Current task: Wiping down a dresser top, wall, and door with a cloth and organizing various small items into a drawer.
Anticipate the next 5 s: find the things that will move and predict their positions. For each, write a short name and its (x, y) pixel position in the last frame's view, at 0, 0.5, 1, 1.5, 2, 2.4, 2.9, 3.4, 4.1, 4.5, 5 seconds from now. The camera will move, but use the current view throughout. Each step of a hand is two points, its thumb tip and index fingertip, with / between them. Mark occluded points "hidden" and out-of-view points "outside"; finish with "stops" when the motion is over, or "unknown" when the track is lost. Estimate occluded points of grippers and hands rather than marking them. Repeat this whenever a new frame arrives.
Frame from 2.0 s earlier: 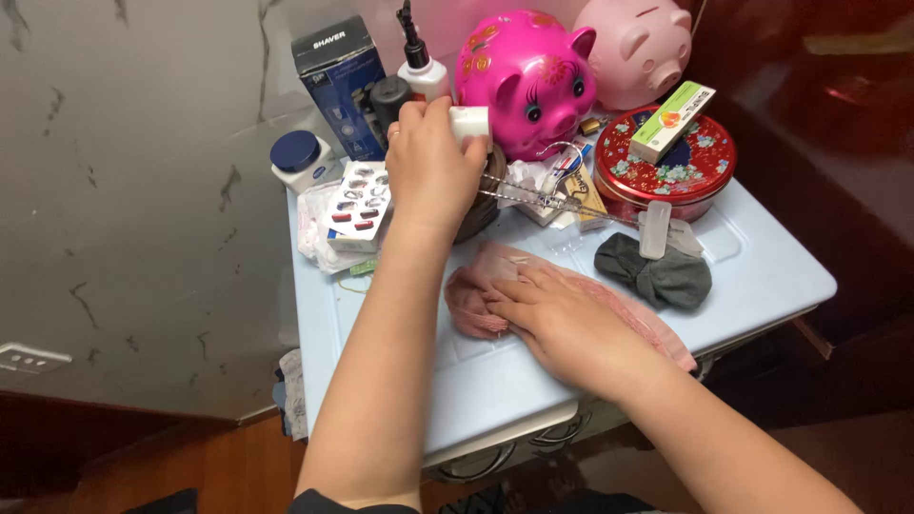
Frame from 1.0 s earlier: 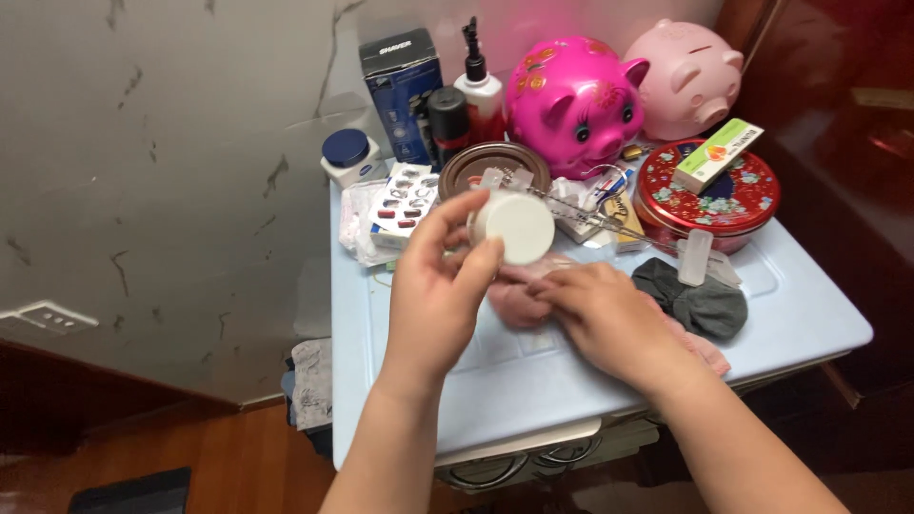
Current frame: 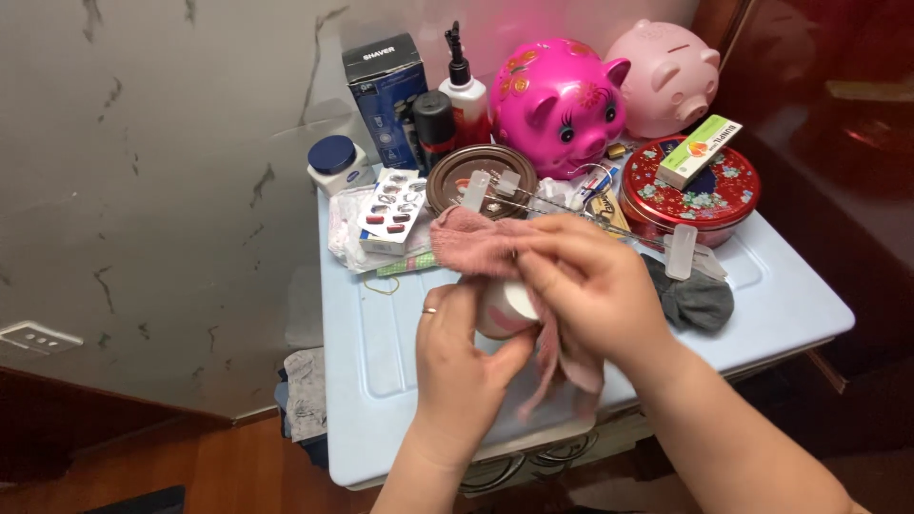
pink cleaning cloth: (521, 271) (529, 295) (558, 342) (562, 341) (567, 348) (568, 347) (577, 350) (585, 358) (568, 365) (539, 362) (556, 371)
small white plug-in night lamp: (507, 307) (487, 303) (508, 302) (493, 295) (512, 307) (507, 300) (515, 304) (512, 312) (493, 300) (477, 292) (492, 278)
left hand: (530, 330)/(496, 274) (490, 311)/(462, 263) (493, 316)/(490, 280) (444, 308)/(475, 277) (512, 342)/(497, 278) (504, 338)/(493, 276) (537, 356)/(504, 272) (487, 322)/(505, 283) (485, 311)/(475, 282) (456, 300)/(471, 279) (469, 281)/(473, 252)
right hand: (526, 264)/(509, 245) (543, 277)/(516, 238) (571, 277)/(559, 261) (569, 297)/(559, 262) (562, 312)/(558, 297) (559, 307)/(557, 289) (568, 306)/(571, 285) (587, 293)/(581, 273) (574, 307)/(577, 284) (544, 349)/(543, 313) (565, 320)/(563, 291)

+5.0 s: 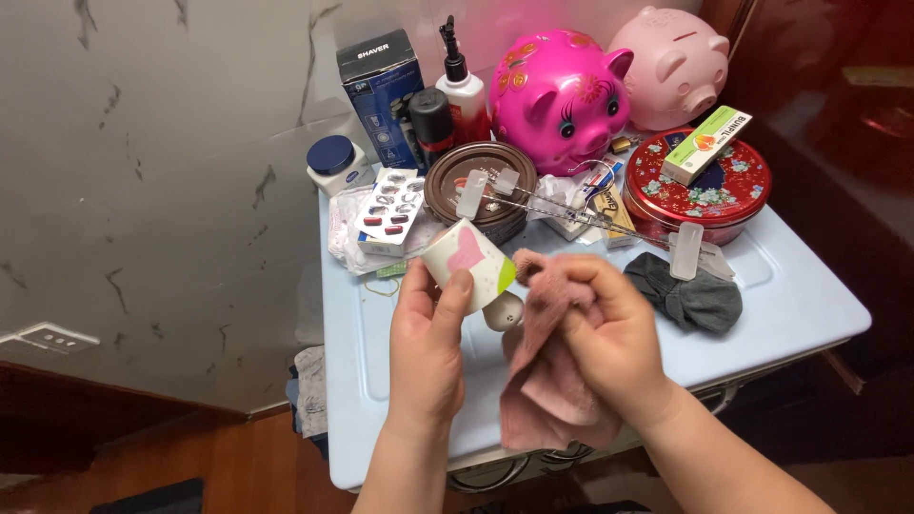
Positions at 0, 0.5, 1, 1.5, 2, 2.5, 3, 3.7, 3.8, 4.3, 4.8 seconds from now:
pink cleaning cloth: (550, 357) (554, 368) (557, 372) (592, 373) (739, 358) (801, 345) (742, 308) (767, 305) (754, 328) (753, 338) (732, 323)
small white plug-in night lamp: (470, 270) (450, 157) (499, 143) (620, 130) stops
green and white ointment box: (707, 143) (707, 143) (707, 143) (707, 143) (671, 161) (728, 186) (749, 257) (691, 306) (694, 303) (684, 316) (682, 338)
left hand: (455, 274)/(458, 244) (463, 167)/(423, 132) (494, 156)/(475, 116) (632, 211)/(628, 190) (653, 202)/(626, 177) (685, 240)/(680, 184) (683, 320)/(694, 262) (625, 318)/(664, 288) (618, 311)/(664, 279) (631, 309)/(673, 282) (654, 337)/(667, 283)
right hand: (555, 305)/(551, 276) (556, 306)/(561, 287) (561, 314)/(566, 292) (613, 322)/(630, 300) (783, 329)/(803, 325) (895, 333)/(874, 295) (699, 351)/(730, 345) (751, 288)/(787, 284) (797, 287)/(811, 288) (738, 309)/(771, 299) (703, 322)/(732, 304)

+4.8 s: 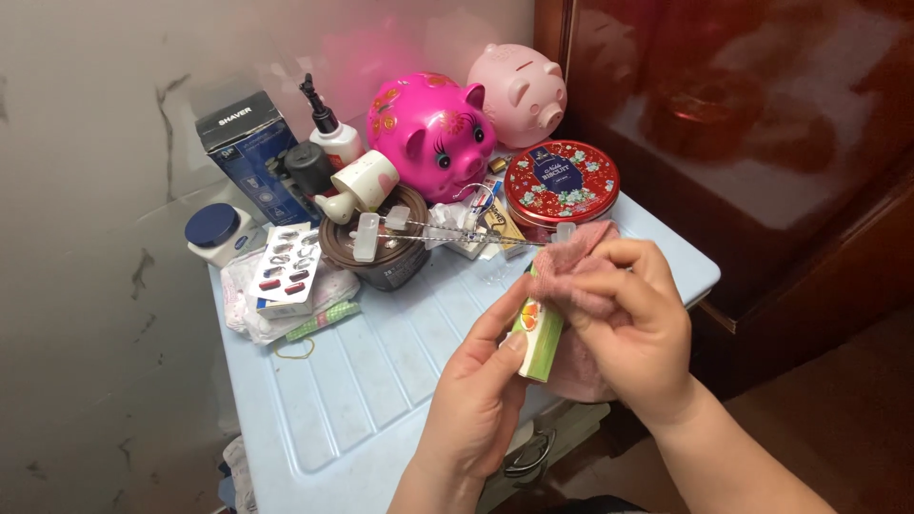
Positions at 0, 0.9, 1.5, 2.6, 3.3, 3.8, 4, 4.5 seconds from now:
pink cleaning cloth: (576, 300) (544, 299) (585, 293) (603, 300) (597, 299) stops
green and white ointment box: (538, 328) (530, 283) (531, 295) (464, 215) stops
dark gray rolled socks: (542, 299) (542, 299) (542, 299) (542, 299) (486, 321) (447, 332) (449, 258) (443, 206)
left hand: (521, 335)/(527, 281) (503, 321)/(513, 279) (539, 329)/(526, 280) (483, 316)/(464, 310) (495, 357)/(473, 305) (423, 355)/(426, 311) (434, 292)/(420, 244) (421, 224)/(412, 182)
right hand: (557, 306)/(566, 285) (533, 344)/(533, 318) (570, 270)/(579, 249) (588, 261)/(596, 240) (582, 272)/(584, 248) (578, 280)/(574, 257) (583, 279)/(576, 253) (581, 274)/(578, 250)

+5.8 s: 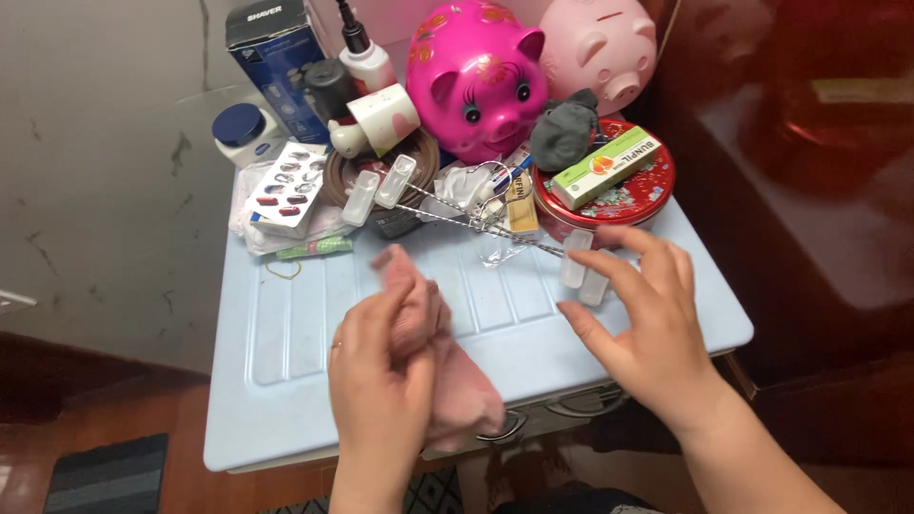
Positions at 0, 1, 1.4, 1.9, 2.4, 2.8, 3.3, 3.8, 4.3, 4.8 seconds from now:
pink cleaning cloth: (440, 357) (364, 351) (444, 321) (429, 304) (261, 362) (301, 333) (343, 362) (358, 337) (374, 369) (437, 352)
metal hangers with clear clips: (478, 224) (446, 230) (435, 230) (427, 228) (433, 224) (389, 242) stops
left hand: (423, 341)/(406, 281) (356, 353)/(364, 311) (469, 300)/(462, 273) (465, 339)/(457, 293) (275, 375)/(273, 352) (310, 340)/(314, 310) (360, 379)/(354, 348) (358, 355)/(362, 317) (376, 409)/(390, 369) (425, 371)/(431, 314)
right hand: (567, 308)/(578, 252) (564, 295)/(551, 245) (561, 291)/(546, 242) (548, 290)/(545, 240) (557, 282)/(569, 239) (517, 307)/(504, 290) (480, 339)/(464, 322) (464, 326)/(446, 310) (436, 331)/(421, 305) (417, 441)/(466, 277)

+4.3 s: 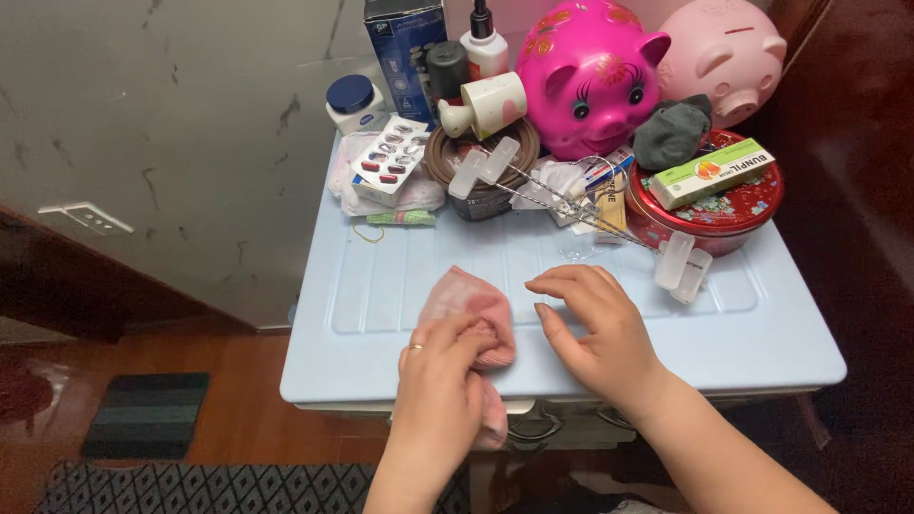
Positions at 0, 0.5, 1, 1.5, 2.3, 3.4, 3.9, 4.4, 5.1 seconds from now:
pink cleaning cloth: (471, 336) (560, 329) (591, 394) (803, 512) (737, 416) (121, 144) (119, 45) (110, 34) (40, 21)
left hand: (465, 373)/(487, 339) (537, 345)/(558, 293) (565, 356)/(582, 315) (747, 500)/(736, 396) (681, 460)/(659, 374) (65, 241)/(40, 194) (63, 115)/(42, 75) outside outside
right hand: (542, 313)/(534, 286) (531, 405)/(605, 265) (596, 455)/(727, 322) outside (732, 418)/(830, 402) (150, 156)/(113, 103) (140, 50)/outside (126, 58)/(85, 23) (49, 45)/(23, 19)

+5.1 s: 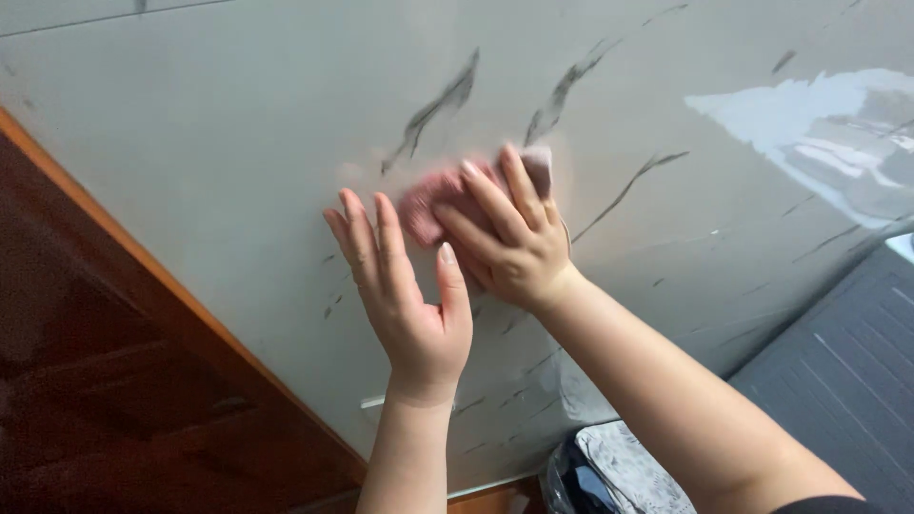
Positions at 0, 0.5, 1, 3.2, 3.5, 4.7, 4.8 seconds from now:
pink cleaning cloth: (464, 200) (620, 100) (499, 234) (383, 387) (334, 375) (338, 409) (342, 400)
left hand: (443, 248)/(379, 199) (460, 255)/(384, 196) (515, 306)/(470, 234) (380, 368)/(317, 391) (349, 370)/(271, 374) (361, 392)/(313, 373) (366, 391)/(314, 371)
right hand: (452, 233)/(444, 202) (592, 133)/(617, 78) (498, 271)/(489, 238) (645, 181)/(703, 110) (566, 281)/(572, 233) (444, 313)/(413, 284) (442, 315)/(411, 284)

